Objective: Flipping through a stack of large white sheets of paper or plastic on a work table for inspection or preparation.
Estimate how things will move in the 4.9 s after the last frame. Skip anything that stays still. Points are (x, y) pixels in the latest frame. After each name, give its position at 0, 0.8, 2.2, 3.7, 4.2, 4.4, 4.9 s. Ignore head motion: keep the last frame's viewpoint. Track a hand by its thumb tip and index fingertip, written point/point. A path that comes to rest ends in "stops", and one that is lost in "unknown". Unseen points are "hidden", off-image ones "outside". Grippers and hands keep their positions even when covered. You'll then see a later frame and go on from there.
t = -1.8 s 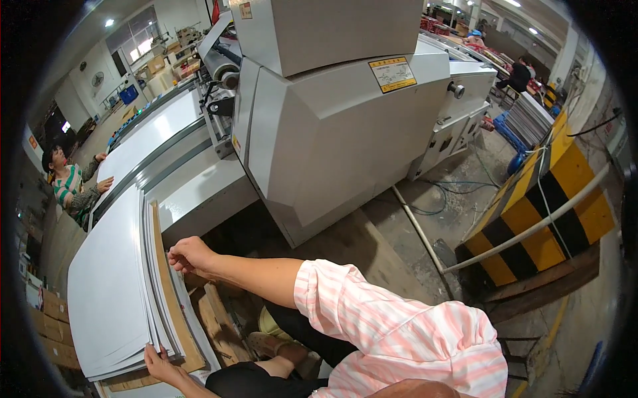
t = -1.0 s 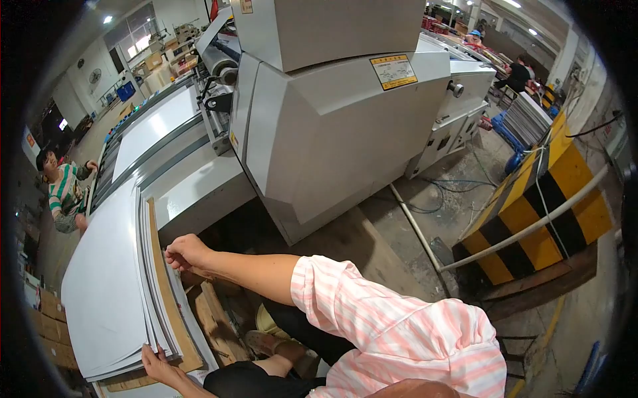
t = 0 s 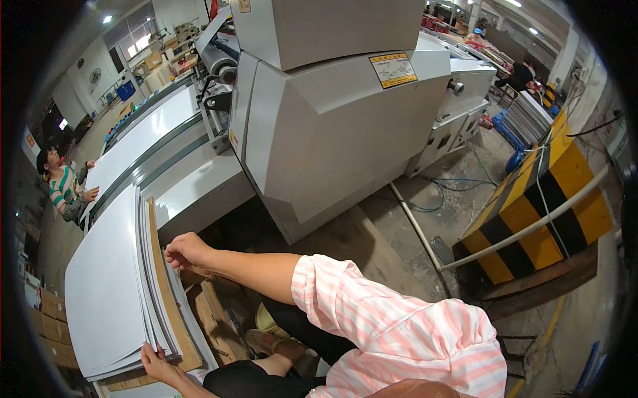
stack of large white sheets: (106, 282) (106, 282) (95, 332) (87, 336) (92, 329) (93, 326) (92, 331)
right hand: (167, 247)/(168, 256) (164, 250)/(165, 258) (149, 337)/(147, 331) (132, 331)/(134, 328) (150, 342)/(152, 332) (146, 337)/(150, 330) (141, 335)/(141, 329)

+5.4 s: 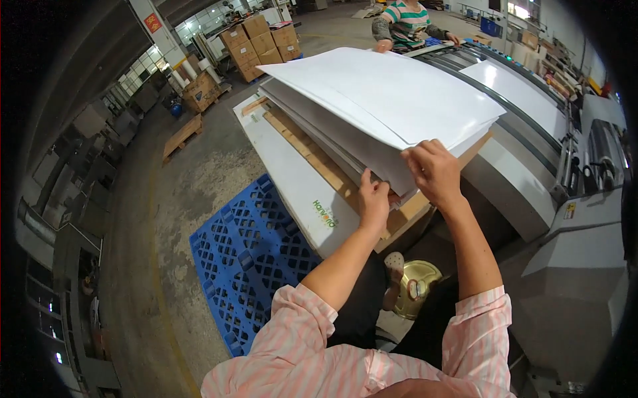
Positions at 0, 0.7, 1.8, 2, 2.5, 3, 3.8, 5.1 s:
stack of large white sheets: (384, 93) (388, 101) (387, 104) (386, 103) (386, 106) (385, 93) (384, 99) (384, 105)
left hand: (386, 183)/(370, 169) (384, 178)/(388, 177) (400, 187)/(384, 163) (382, 176)/(373, 166) (392, 176)/(382, 166) (395, 176)/(398, 186) (392, 173)/(398, 169) (378, 173)/(378, 166)
right hand: (410, 153)/(414, 154) (411, 160)/(411, 157) (403, 174)/(408, 175) (399, 175)/(405, 174) (405, 171)/(409, 174) (416, 149)/(419, 152) (404, 170)/(407, 165) (402, 176)/(408, 179)

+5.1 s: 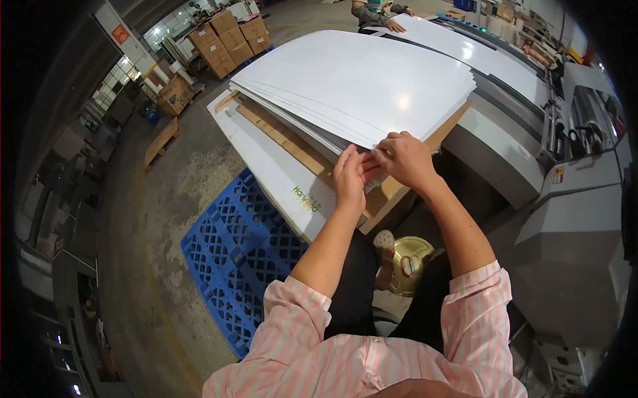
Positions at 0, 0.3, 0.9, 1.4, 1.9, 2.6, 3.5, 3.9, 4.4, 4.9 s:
stack of large white sheets: (353, 83) (354, 80) (354, 82) (354, 88) (355, 86) (371, 82) (393, 83) stops
left hand: (353, 152)/(354, 145) (361, 156)/(359, 148) (380, 176)/(375, 162) (369, 155)/(352, 147) (354, 150)/(363, 147) (371, 150)/(350, 143) (353, 149)/(351, 146) (337, 141)/(343, 139) (352, 151)/(354, 142) (347, 152)/(338, 142)
right hand: (378, 153)/(385, 155) (383, 133)/(392, 138) (384, 140)/(394, 145) (387, 154)/(393, 154) (376, 153)/(384, 151) (384, 146)/(390, 143) (374, 150)/(377, 144) (356, 151)/(367, 146) (368, 127)/(377, 129) (373, 148)/(376, 144)

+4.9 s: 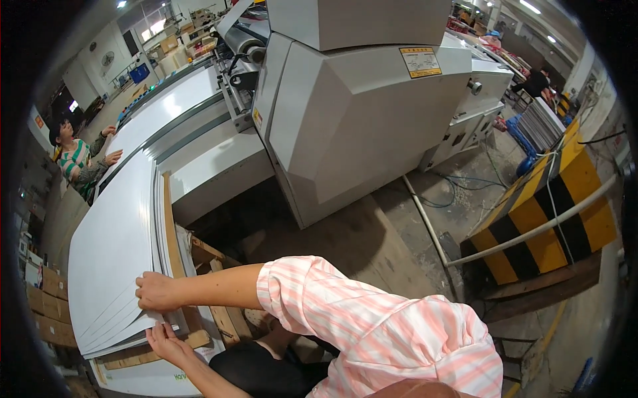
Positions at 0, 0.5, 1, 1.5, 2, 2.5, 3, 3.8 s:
stack of large white sheets: (113, 256) (112, 255) (114, 254) (118, 243) (118, 249) stops
left hand: (156, 324)/(148, 324) (150, 329)/(139, 325) (153, 333)/(137, 329) (152, 335)/(137, 335) (153, 336)/(137, 335) (168, 328)/(155, 322) (168, 331)/(154, 323) (143, 332)/(142, 328)
right hand: (155, 305)/(154, 301) (153, 322)/(148, 308) (146, 314)/(146, 306) (131, 310)/(134, 302) (148, 313)/(150, 307) (154, 312)/(148, 309) (155, 312)/(148, 311) (145, 313)/(146, 308)

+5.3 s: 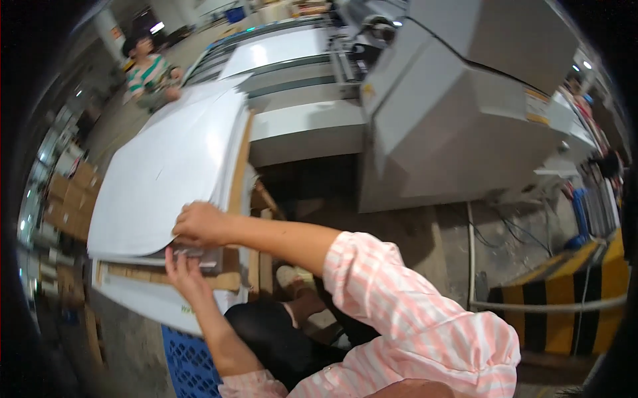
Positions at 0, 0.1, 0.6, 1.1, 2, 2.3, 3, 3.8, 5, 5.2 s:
stack of large white sheets: (169, 174) (163, 175) (132, 199) (150, 189) (167, 170) (166, 162) (174, 167) stops
left hand: (180, 253)/(168, 247) (179, 251)/(167, 250) (192, 252)/(198, 256) (187, 262)/(176, 249) (175, 255)/(177, 251) (176, 255)/(179, 252) (175, 256)/(168, 245) (173, 255)/(163, 251) (172, 257)/(160, 258) (175, 254)/(165, 256)
right hand: (180, 243)/(182, 236) (178, 242)/(175, 233) (168, 221)/(166, 217) (186, 257)/(185, 241) (164, 233)/(168, 231) (160, 213)/(164, 215) (168, 237)/(174, 233) (176, 241)/(182, 238) (167, 242)/(177, 235) (181, 240)/(188, 234)

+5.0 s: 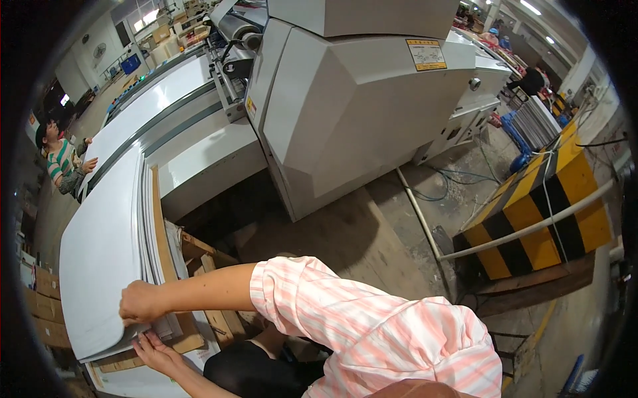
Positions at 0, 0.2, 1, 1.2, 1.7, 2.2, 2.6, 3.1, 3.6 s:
left hand: (138, 335)/(132, 339) (140, 331)/(134, 336) (137, 333)/(136, 324) (136, 334)/(135, 326) (140, 331)/(140, 326) (140, 331)/(143, 326) (141, 334)/(140, 328) (144, 332)/(141, 327) (140, 334)/(132, 327)
right hand: (126, 324)/(131, 314) (137, 318)/(141, 309) (144, 327)/(146, 315) (140, 323)/(144, 317) (140, 319)/(138, 308) (111, 302)/(124, 303) (134, 330)/(138, 323) (150, 327)/(143, 324) (142, 326)/(139, 317)

